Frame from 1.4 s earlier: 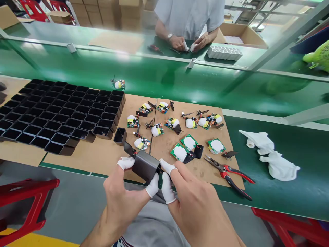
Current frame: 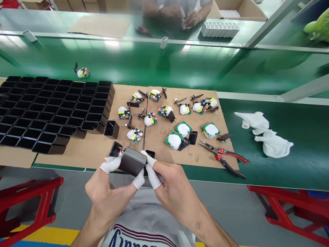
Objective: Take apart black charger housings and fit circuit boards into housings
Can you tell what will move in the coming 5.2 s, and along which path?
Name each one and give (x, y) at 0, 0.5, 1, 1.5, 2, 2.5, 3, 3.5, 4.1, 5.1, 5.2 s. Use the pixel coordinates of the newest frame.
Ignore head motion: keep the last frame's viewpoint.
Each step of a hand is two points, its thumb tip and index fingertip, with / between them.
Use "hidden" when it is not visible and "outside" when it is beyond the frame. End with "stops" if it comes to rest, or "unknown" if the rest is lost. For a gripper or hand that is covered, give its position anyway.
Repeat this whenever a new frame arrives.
black charger housing with plug cover: (133, 162) (128, 155) (139, 161) (141, 163) (140, 163) (136, 165) (129, 160) (135, 163) (133, 159) (115, 152) (115, 150)
black tweezers: hidden (171, 173) (180, 181) (175, 177) (166, 173) (163, 178) (180, 177) (173, 157) (170, 156) (164, 156) (164, 156)
left hand: (137, 164)/(122, 163) (136, 162)/(120, 156) (145, 168)/(130, 157) (147, 170)/(133, 162) (145, 168)/(131, 161) (139, 169)/(128, 165) (139, 168)/(118, 163) (144, 172)/(119, 169) (137, 167)/(122, 159) (114, 162)/(112, 153) (115, 162)/(110, 158)
right hand: (157, 179)/(160, 183) (163, 173)/(155, 171) (169, 176)/(160, 171) (169, 170)/(161, 176) (158, 172)/(161, 183) (156, 179)/(163, 189) (166, 168)/(156, 162) (169, 153)/(166, 155) (166, 153)/(165, 150) (119, 163)/(110, 159) (121, 162)/(113, 158)

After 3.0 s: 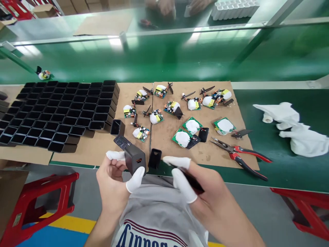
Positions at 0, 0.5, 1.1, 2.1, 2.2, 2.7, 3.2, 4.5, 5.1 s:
black charger housing with plug cover: (135, 160) (141, 163) (138, 159) (122, 151) (122, 149) (113, 166) (116, 157) (119, 151) (120, 150)
black tweezers: (188, 178) (181, 156) (178, 155) (173, 156) stops
left hand: (145, 167)/(124, 163) (150, 172)/(125, 168) (143, 166)/(128, 158) (121, 161)/(119, 152) (122, 161)/(117, 157) (120, 174)/(117, 158) (124, 162)/(117, 154) (118, 153)/(115, 157) (120, 152)/(117, 156)
right hand: (173, 168)/(163, 161) (176, 152)/(174, 154) (173, 152)/(173, 149) (126, 162)/(116, 158) (128, 161)/(119, 157) (123, 163)/(107, 145) (120, 161)/(109, 156) (123, 157)/(118, 157) (127, 157)/(123, 163)

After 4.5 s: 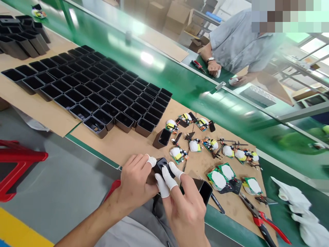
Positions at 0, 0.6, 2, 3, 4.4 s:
black charger housing with plug cover: (161, 169) (160, 170) (157, 176) (170, 201) outside
left hand: (154, 169)/(155, 174) (155, 169)/(155, 173) (138, 167)/(141, 146) (158, 199)/(167, 175) (280, 189)/(314, 166)
right hand: (167, 180)/(162, 177) (169, 180)/(161, 185) (159, 180)/(158, 174) (163, 195)/(176, 178) (279, 200)/(313, 194)

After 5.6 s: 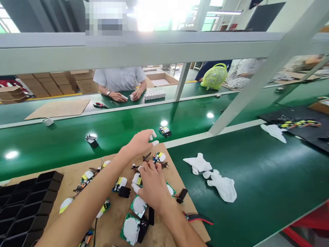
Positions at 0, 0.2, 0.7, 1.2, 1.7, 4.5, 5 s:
circuit board with white paste: (165, 131) (165, 131) (160, 135) (136, 150) (127, 157) stops
circuit board with black plug cover: (138, 180) (136, 181) (136, 182) (153, 162) (145, 161) hidden hidden
empty black charger housing: hidden hidden hidden hidden (40, 238) outside outside
left hand: (156, 141)/(153, 138) (165, 150)/(163, 145) (159, 138)/(160, 133) (137, 152)/(134, 145) (35, 246)/(31, 237) outside outside
right hand: (137, 183)/(139, 174) (138, 185)/(137, 171) (136, 186)/(138, 174) (147, 159)/(152, 156) (136, 163)/(142, 160) unknown

